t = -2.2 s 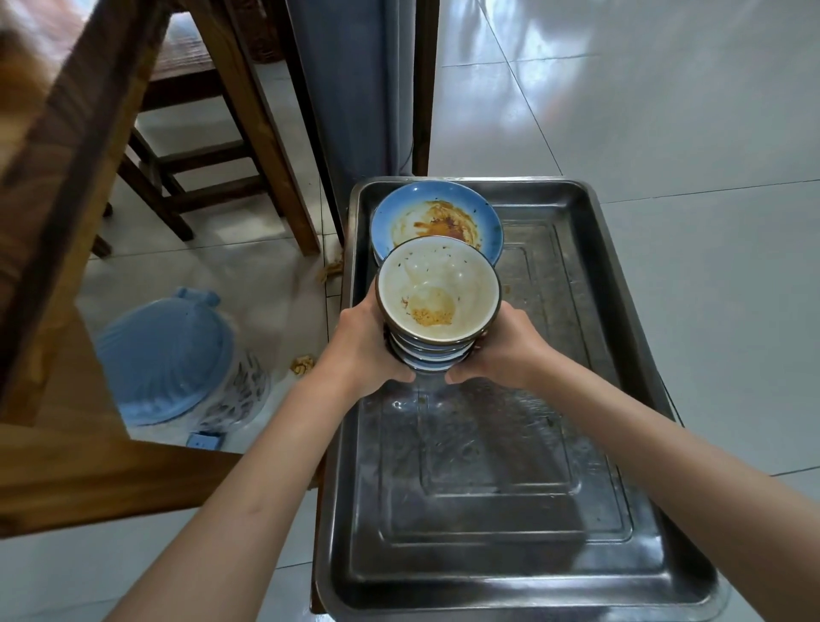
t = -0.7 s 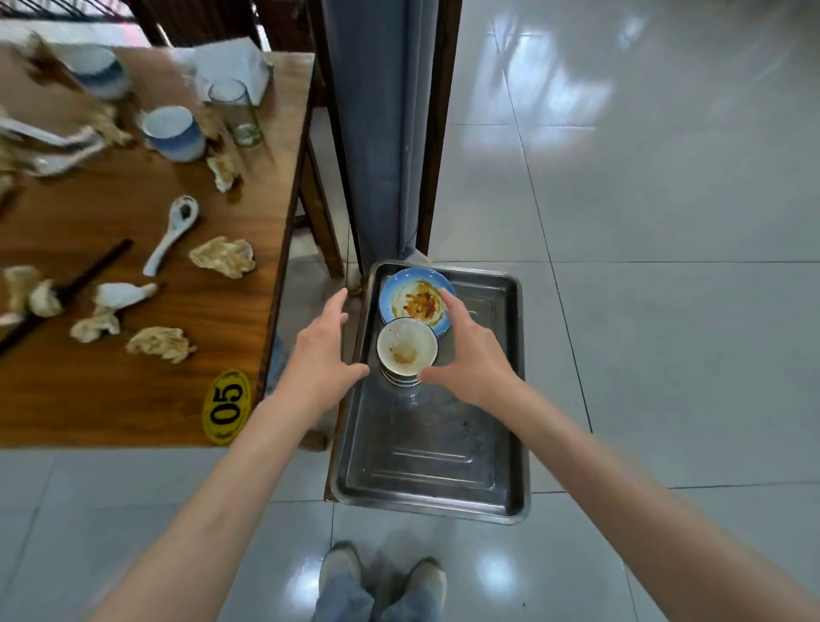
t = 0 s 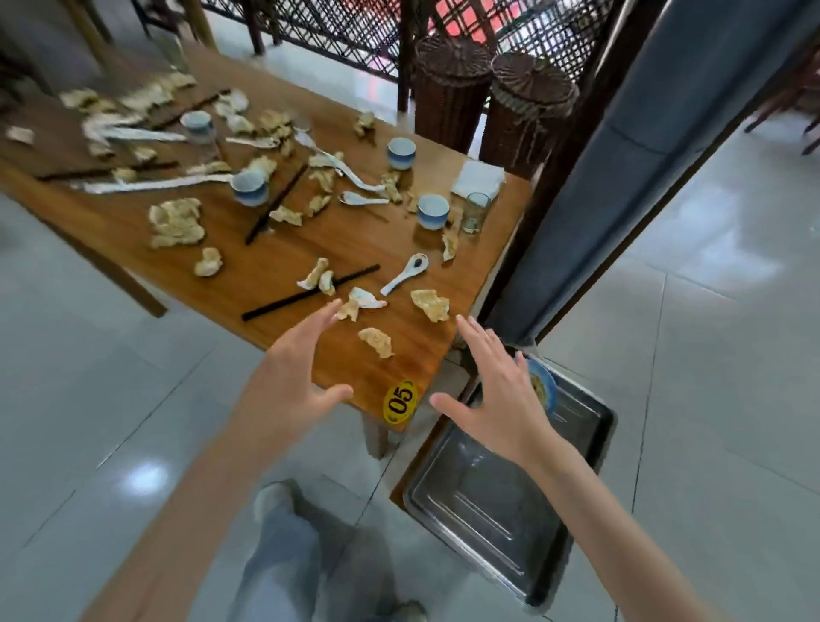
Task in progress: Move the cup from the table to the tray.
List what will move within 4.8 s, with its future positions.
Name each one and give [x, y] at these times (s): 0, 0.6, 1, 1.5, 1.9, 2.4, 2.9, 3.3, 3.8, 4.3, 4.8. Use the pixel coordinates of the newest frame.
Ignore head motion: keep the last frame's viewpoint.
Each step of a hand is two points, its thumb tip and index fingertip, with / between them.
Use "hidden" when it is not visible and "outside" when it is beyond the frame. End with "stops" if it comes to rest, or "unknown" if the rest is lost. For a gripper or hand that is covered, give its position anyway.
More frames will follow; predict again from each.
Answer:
blue and white cup with food scraps: [197, 126] [197, 126] [197, 126] [197, 126] [197, 126] [197, 126] [191, 133] [185, 114] [262, 105] [355, 141] [383, 133]
blue and white cup with dark sauce: [250, 187] [250, 187] [250, 187] [250, 187] [250, 187] [250, 187] [240, 194] [246, 181] [310, 176] [412, 190] [423, 198]
left hand: [360, 391]/[341, 295] [37, 249]/outside [11, 165]/outside [91, 120]/[79, 60] [145, 133]/[150, 91] [180, 140]/[191, 105] [188, 143]/[198, 113] [185, 123]/[188, 90] [260, 116]/[267, 79] [356, 154]/[362, 118] [385, 149]/[391, 112]
right hand: [426, 387]/[457, 310] [122, 237]/[143, 164] [99, 180]/[113, 122] [151, 147]/[177, 107] [193, 175]/[228, 139] [217, 191]/[250, 160] [217, 194]/[256, 174] [222, 179]/[259, 162] [285, 172]/[325, 156] [388, 187]/[424, 168] [402, 194]/[437, 177]

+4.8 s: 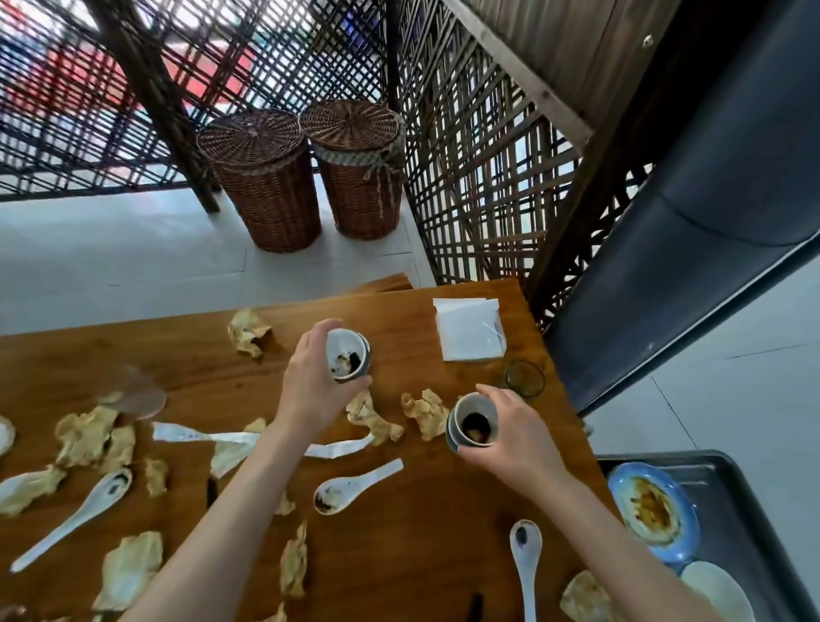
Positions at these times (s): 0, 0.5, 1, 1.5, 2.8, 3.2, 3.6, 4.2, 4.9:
blue and white cup with food scraps: [345, 354] [354, 348] [348, 339] [351, 338] [469, 468] [655, 614] outside outside outside
blue and white cup with dark sauce: [475, 421] [472, 422] [472, 420] [471, 420] [588, 552] outside outside outside outside
blue and white cup: [365, 354] [364, 355] [363, 356] [363, 357] [468, 491] [626, 621] outside outside hidden
blue and white cup: [454, 432] [453, 438] [452, 436] [452, 435] [551, 563] outside outside outside outside
left hand: [369, 380]/[343, 323] [379, 372]/[351, 318] [370, 362]/[342, 314] [369, 363]/[347, 309] [482, 508]/[475, 424] outside/[636, 545] outside outside outside
right hand: [451, 443]/[473, 378] [452, 456]/[464, 385] [453, 453]/[463, 388] [453, 452]/[464, 387] [532, 573]/[576, 499] outside/[770, 621] outside outside outside

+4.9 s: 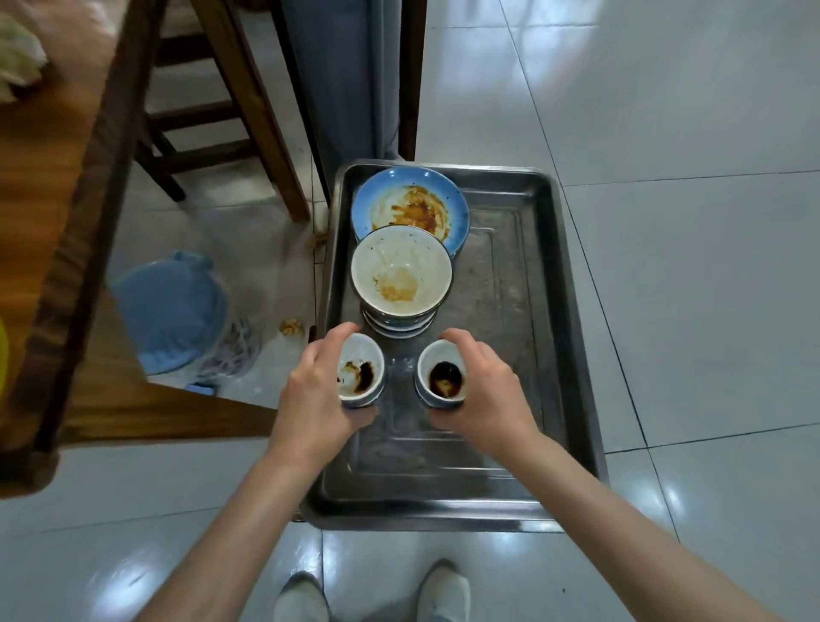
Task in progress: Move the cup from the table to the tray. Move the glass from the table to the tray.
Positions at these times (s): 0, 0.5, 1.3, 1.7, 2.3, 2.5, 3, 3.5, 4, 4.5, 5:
blue and white cup with dark sauce: [443, 372] [427, 362] [424, 359] [424, 359] [425, 358] [429, 368] [429, 368] [429, 368] [429, 368] hidden hidden
blue and white cup: [427, 395] [411, 384] [409, 383] [409, 383] [411, 384] [423, 393] [423, 393] [423, 393] hidden hidden hidden
left hand: [378, 410]/[357, 329] [383, 395]/[364, 323] [383, 394]/[362, 319] [380, 397]/[363, 323] [381, 397]/[358, 306] [384, 394]/[352, 298] [378, 422]/[323, 286] [252, 534]/outside unknown
right hand: [424, 411]/[436, 337] [413, 398]/[427, 330] [406, 398]/[434, 340] [407, 400]/[432, 339] [404, 403]/[436, 322] [405, 408]/[446, 304] [419, 429]/[486, 294] [429, 557]/[480, 100] unknown

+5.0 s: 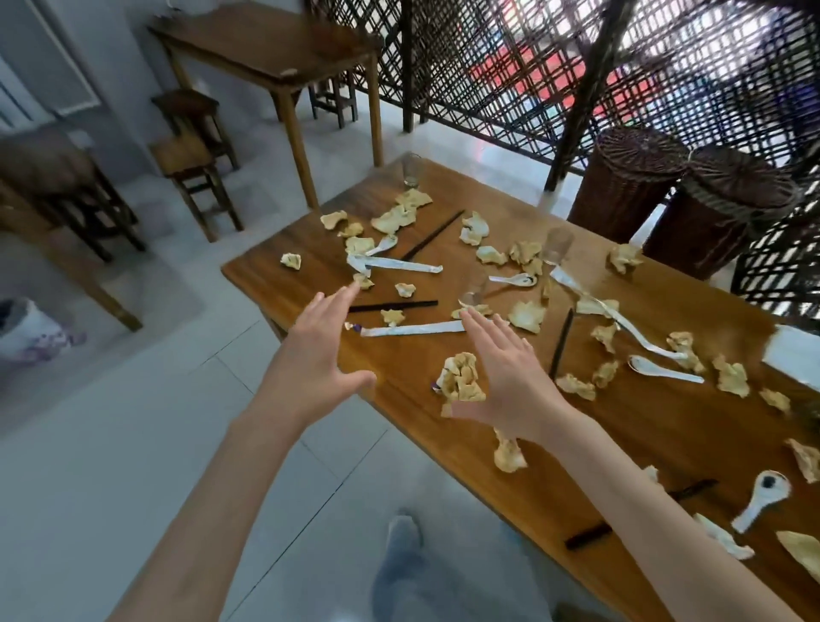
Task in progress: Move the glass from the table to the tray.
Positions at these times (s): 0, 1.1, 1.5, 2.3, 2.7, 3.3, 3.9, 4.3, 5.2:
clear glass with brown residue: [473, 287] [473, 287] [473, 287] [444, 227] [431, 196] [433, 199] [435, 201] [442, 213] outside
green-tinted glass: [411, 171] [411, 171] [411, 171] [411, 171] [411, 171] [412, 171] [406, 174] [412, 182] [594, 465]
left hand: [382, 376]/[360, 275] [393, 227]/[404, 184] [412, 238]/[421, 195] [399, 207]/[404, 173] [405, 181]/[410, 151] [413, 169]/[416, 145] [409, 173]/[408, 154] [409, 185]/[417, 161] [589, 493]/[628, 450]
right hand: [438, 406]/[461, 300] [429, 270]/[466, 232] [449, 285]/[475, 254] [430, 222]/[449, 210] [418, 191]/[437, 182] [419, 195]/[438, 184] [422, 196]/[441, 185] [424, 206]/[449, 195] [619, 595]/[694, 610]

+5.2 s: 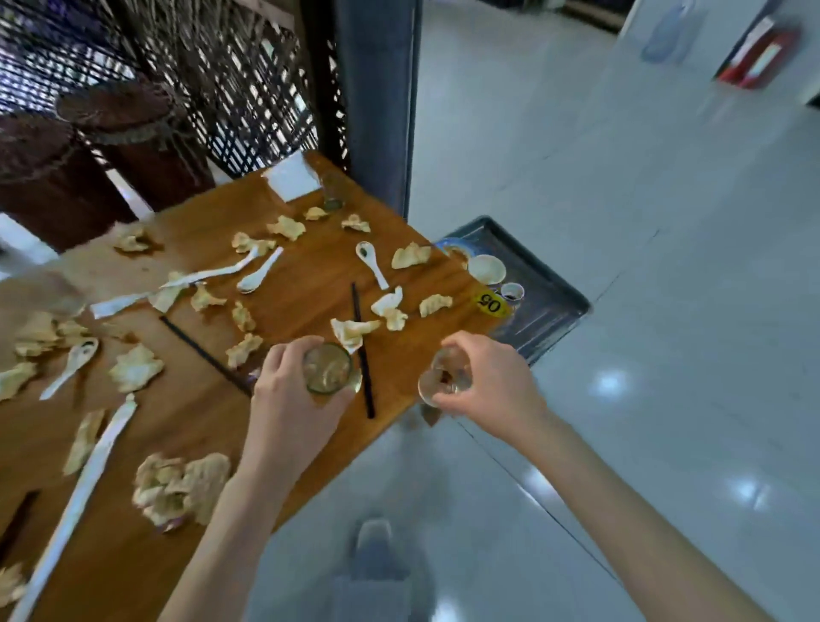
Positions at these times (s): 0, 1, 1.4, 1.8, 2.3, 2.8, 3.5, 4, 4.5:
clear glass with brown residue: [445, 378] [600, 236] [570, 280] [544, 305] stops
green-tinted glass: [329, 369] [569, 247] [543, 299] [523, 323] [518, 318] [517, 317] [516, 318] [523, 318] [523, 318]
left hand: [349, 387]/[322, 339] [577, 266]/[558, 239] [552, 312]/[531, 293] [530, 334]/[509, 316] [524, 327]/[500, 310] [523, 327]/[507, 316] [521, 327]/[505, 319] [526, 327]/[503, 315] [559, 280]/[527, 257]
right hand: [423, 396]/[437, 346] [589, 252]/[583, 231] [566, 294]/[554, 277] [539, 322]/[529, 295] [532, 323]/[528, 296] [527, 324]/[528, 299] [528, 328]/[529, 301] [536, 320]/[530, 293] [573, 268]/[552, 231]

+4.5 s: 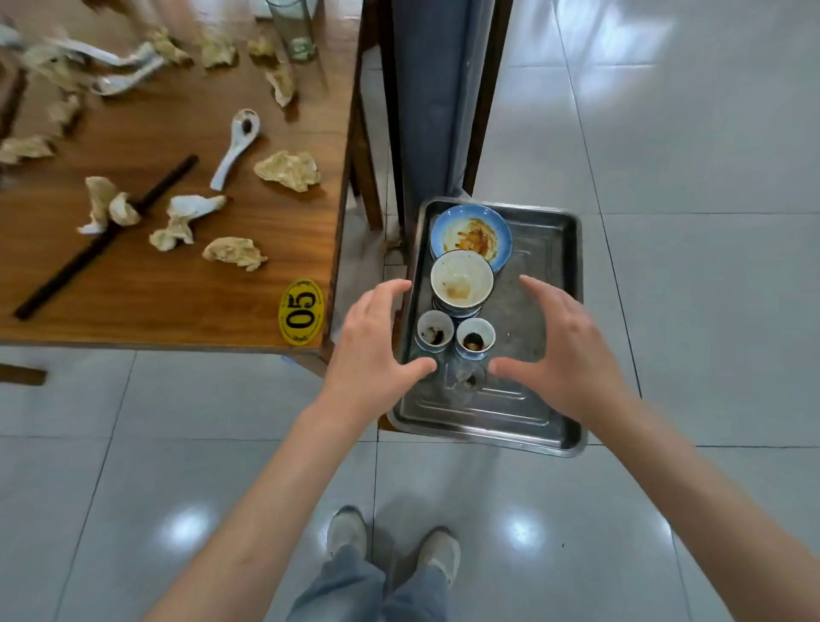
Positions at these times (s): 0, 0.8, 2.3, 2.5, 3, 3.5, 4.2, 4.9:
green-tinted glass: [293, 28] [293, 28] [293, 28] [293, 24] [167, 6] [45, 13] outside outside
left hand: [435, 361]/[410, 283] outside [117, 39]/outside [121, 46]/outside [21, 17]/outside outside outside outside
right hand: [487, 364]/[517, 274] outside [252, 25]/outside [267, 13]/outside outside outside outside outside

